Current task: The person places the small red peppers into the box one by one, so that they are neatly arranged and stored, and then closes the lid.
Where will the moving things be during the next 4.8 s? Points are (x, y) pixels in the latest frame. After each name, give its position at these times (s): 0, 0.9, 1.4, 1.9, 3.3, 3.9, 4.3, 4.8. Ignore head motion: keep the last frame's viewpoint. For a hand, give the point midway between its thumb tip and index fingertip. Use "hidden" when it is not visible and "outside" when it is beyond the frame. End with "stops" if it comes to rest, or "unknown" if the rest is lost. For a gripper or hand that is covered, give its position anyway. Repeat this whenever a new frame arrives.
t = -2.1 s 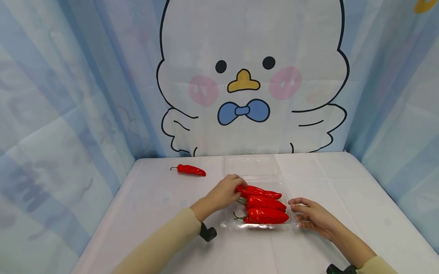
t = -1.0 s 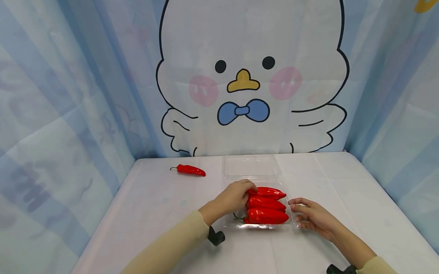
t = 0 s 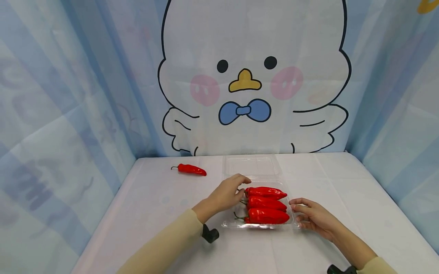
left hand: (249, 187) (232, 179) (223, 176) (213, 173) (186, 168) (188, 171) (189, 173) (194, 172)

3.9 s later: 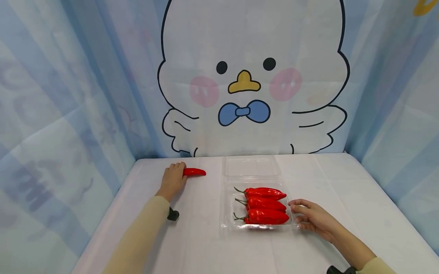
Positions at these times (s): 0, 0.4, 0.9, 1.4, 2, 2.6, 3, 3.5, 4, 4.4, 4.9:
red chili pepper: (191, 172) (192, 173) (197, 173) (204, 170) (220, 173) (235, 179) (242, 182) (251, 183) (259, 184) (264, 184) (261, 187)
left hand: (188, 172) (189, 173) (193, 173) (200, 170) (216, 172) (230, 176) (237, 180) (244, 181) (251, 180) (252, 181) (234, 172)

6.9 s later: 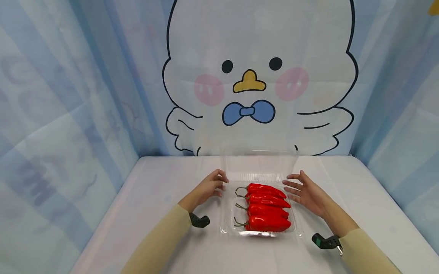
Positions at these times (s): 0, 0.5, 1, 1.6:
clear plastic box's hinged lid: (259, 164) (261, 211) stops
left hand: (226, 180) (226, 184) (223, 211) (226, 239)
right hand: (292, 174) (288, 191) (295, 210) (300, 241)

